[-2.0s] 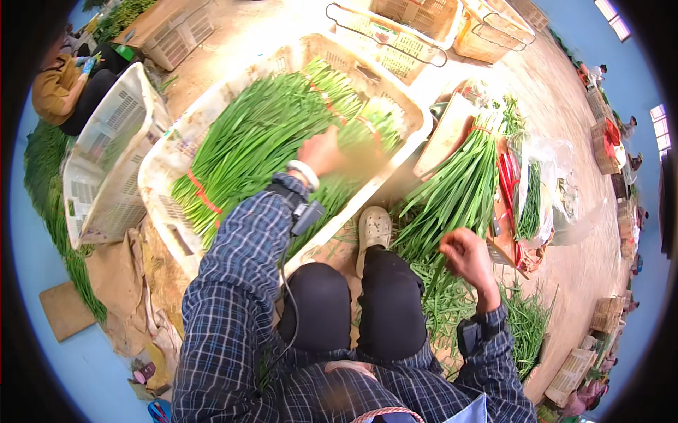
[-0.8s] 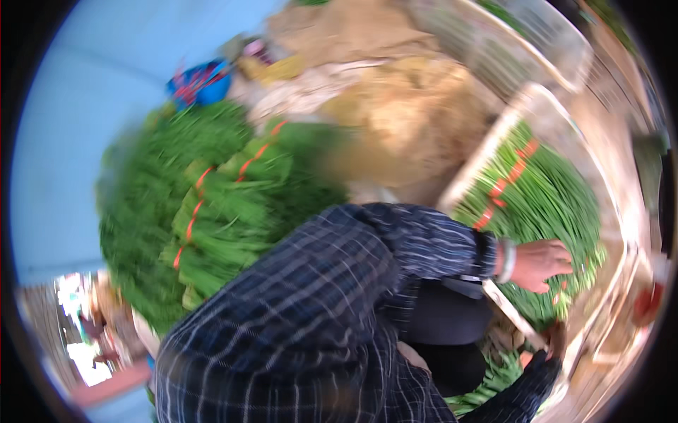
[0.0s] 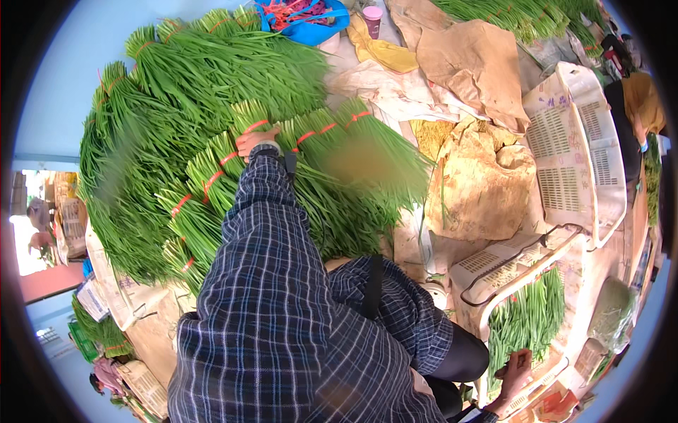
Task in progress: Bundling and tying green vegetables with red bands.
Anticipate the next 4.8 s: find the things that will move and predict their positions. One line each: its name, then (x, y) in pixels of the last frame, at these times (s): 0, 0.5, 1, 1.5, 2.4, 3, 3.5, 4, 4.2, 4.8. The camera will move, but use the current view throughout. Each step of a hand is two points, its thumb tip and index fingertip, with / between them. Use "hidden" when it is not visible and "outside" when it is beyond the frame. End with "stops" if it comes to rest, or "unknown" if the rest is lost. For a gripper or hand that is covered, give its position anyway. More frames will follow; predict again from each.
chive bundle with red band: (257, 159) (297, 160) (472, 234) (507, 268) (499, 249) (493, 248) (516, 267) (520, 254) (519, 258) (501, 267)
left hand: (277, 124)/(237, 139) (307, 132)/(269, 124) (490, 238)/(515, 197) (514, 262)/(546, 230) (520, 258)/(554, 237) (514, 257)/(542, 241) (544, 254)/(557, 263) (541, 277)/(568, 250) (539, 270)/(561, 244) (519, 285)/(536, 266)
right hand: (515, 351)/(515, 354) (498, 320)/(502, 319) (528, 253)/(539, 247) (552, 281)/(558, 277) (559, 288)/(568, 285) (550, 286)/(556, 280) (542, 301)/(546, 266) (505, 250)/(540, 247) (530, 299)/(551, 294) (579, 302)/(578, 298)

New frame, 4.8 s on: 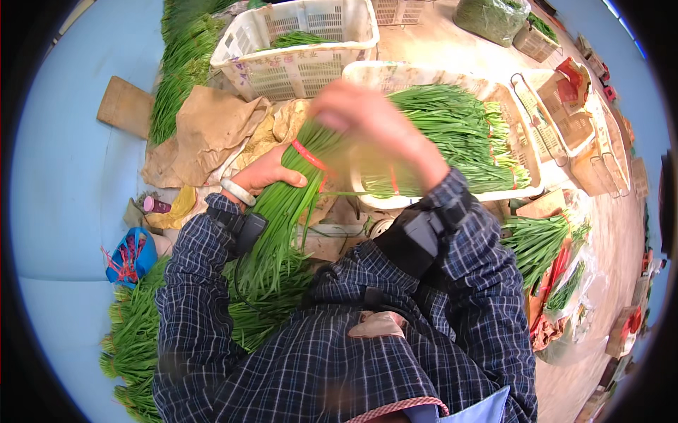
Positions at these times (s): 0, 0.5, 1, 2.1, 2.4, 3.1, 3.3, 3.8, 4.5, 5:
chive bundle with red band: (290, 196) (275, 179) (280, 198) (272, 161) (284, 166) (289, 200) (296, 199) (278, 173) (285, 123) (278, 123)
small brown rag: hidden (316, 114) (313, 128) hidden hidden (389, 80) (414, 88) (407, 124) (366, 127) (356, 151)
left hand: (305, 181)/(318, 148) (259, 160)/(299, 134) (270, 180)/(307, 160) (260, 144)/(268, 125) (282, 165)/(284, 124) (264, 192)/(299, 182) (289, 198)/(302, 152) (262, 167)/(277, 141) (253, 109)/(259, 89) (249, 102)/(251, 88)
right hand: (326, 108)/(321, 111) (305, 103)/(287, 94) (308, 125)/(299, 124) (297, 220)/(304, 192) (321, 151)/(312, 125) (382, 73)/(380, 68) (407, 83)/(402, 70) (414, 103)/(412, 100) (342, 126)/(349, 128) (342, 112)/(342, 118)

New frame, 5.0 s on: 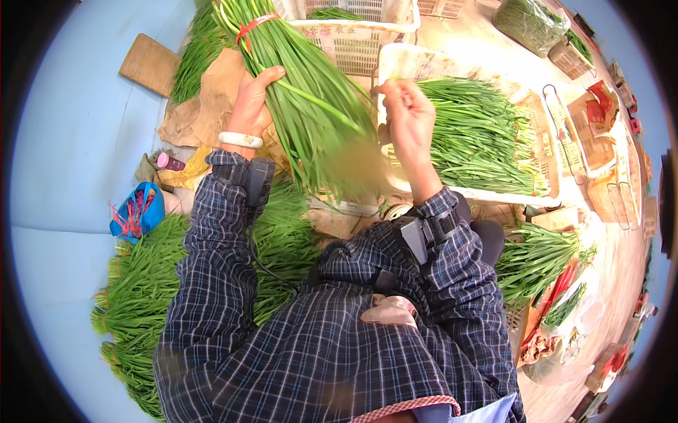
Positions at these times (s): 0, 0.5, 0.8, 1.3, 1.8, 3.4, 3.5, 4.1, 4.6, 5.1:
chive bundle with red band: (307, 90) (296, 84) (339, 68) (580, 228) (539, 313) (514, 310) (513, 308) (517, 323) (514, 314) (519, 313)
small brown rag: (386, 127) (461, 217) (501, 280) (539, 360) (502, 366) (490, 368) (490, 368) hidden hidden hidden
left hand: (280, 65)/(283, 53) (278, 59)/(271, 43) (325, 40)/(316, 22) (577, 223)/(585, 180) (537, 321)/(556, 294) (522, 322)/(544, 288) (521, 321)/(545, 286) (522, 317)/(536, 301) (524, 316)/(542, 292) (526, 308)/(539, 294)
right hand: (377, 86)/(375, 92) (321, 127)/(329, 130) (379, 121)/(379, 123) (562, 360)/(567, 352) (528, 346)/(525, 342) (501, 345)/(515, 341) (500, 340)/(517, 335) (510, 346)/(518, 330) (513, 331)/(525, 319) (515, 339)/(526, 321)

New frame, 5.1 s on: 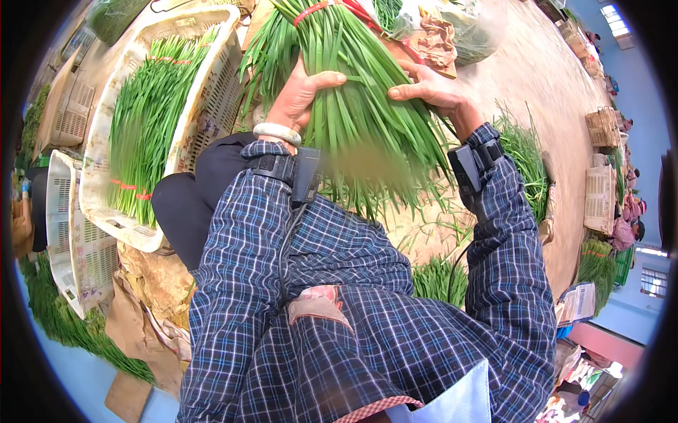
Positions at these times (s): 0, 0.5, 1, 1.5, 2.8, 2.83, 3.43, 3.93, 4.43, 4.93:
chive bundle with red band: (355, 79) (342, 80) (341, 76) (338, 73) (334, 58) (331, 56) (397, 67) (351, 67) (333, 61) (326, 53)
left hand: (343, 72)/(337, 46) (337, 66)/(322, 37) (333, 62)/(312, 36) (332, 61)/(296, 35) (338, 65)/(286, 31) (337, 64)/(284, 31) (401, 115)/(368, 34) (347, 45)/(349, 33) (320, 41)/(319, 33) (330, 45)/(312, 26)
right hand: (390, 90)/(379, 66) (424, 90)/(430, 49) (406, 126)/(410, 118) (431, 111)/(427, 104) (411, 86)/(411, 85) (414, 84)/(414, 84) (399, 53)/(403, 36) (368, 53)/(366, 37) (429, 75)/(432, 57) (375, 73)/(381, 71)

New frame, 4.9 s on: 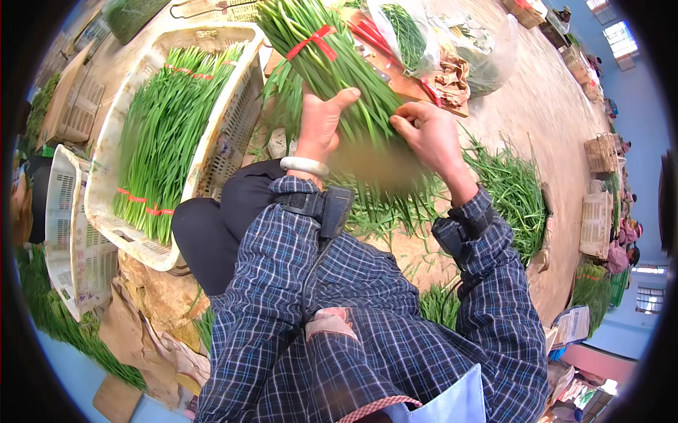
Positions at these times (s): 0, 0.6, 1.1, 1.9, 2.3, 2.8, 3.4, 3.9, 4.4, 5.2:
chive bundle with red band: (350, 93) (349, 103) (350, 97) (349, 96) (347, 94) (347, 93) (342, 90) (343, 89) (334, 84) (332, 98)
left hand: (355, 86)/(338, 64) (349, 87)/(329, 68) (344, 83)/(337, 71) (338, 83)/(326, 69) (338, 84)/(325, 67) (337, 82)/(322, 66) (343, 85)/(316, 63) (340, 82)/(322, 65) (345, 80)/(324, 58) (312, 79)/(325, 63)
right hand: (395, 116)/(400, 114) (425, 91)/(421, 92) (403, 128)/(407, 104) (400, 165)/(401, 162) (395, 155)/(389, 158) (392, 149)/(390, 151) (388, 133)/(392, 130) (411, 157)/(411, 144) (372, 162)/(370, 155) (403, 209)/(402, 205)

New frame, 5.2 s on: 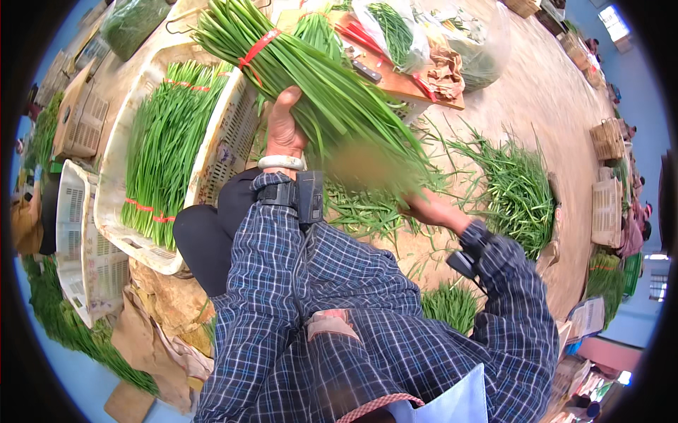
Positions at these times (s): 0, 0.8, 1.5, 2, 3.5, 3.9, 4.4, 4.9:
chive bundle with red band: (323, 100) (263, 85) (184, 120) (201, 116) (210, 144) stops
chive bundle with red band: hidden hidden hidden hidden (240, 355) (247, 337) (242, 351) (170, 322)
small brown rag: hidden (427, 202) (416, 197) (407, 203) hidden hidden hidden hidden
left hand: (295, 83)/(308, 66) (257, 76)/(248, 61) (184, 113)/(171, 94) (202, 107)/(188, 91) (240, 360)/(255, 371) (244, 360)/(264, 361) (241, 366)/(250, 372) (171, 331)/(156, 332)
right hand: (402, 206)/(400, 202) (415, 186)/(418, 184) (411, 196)/(412, 189) (401, 206)/(402, 198) (316, 124)/(312, 116) (310, 109)/(309, 95) (293, 104)/(293, 82) (163, 160)/(151, 140)

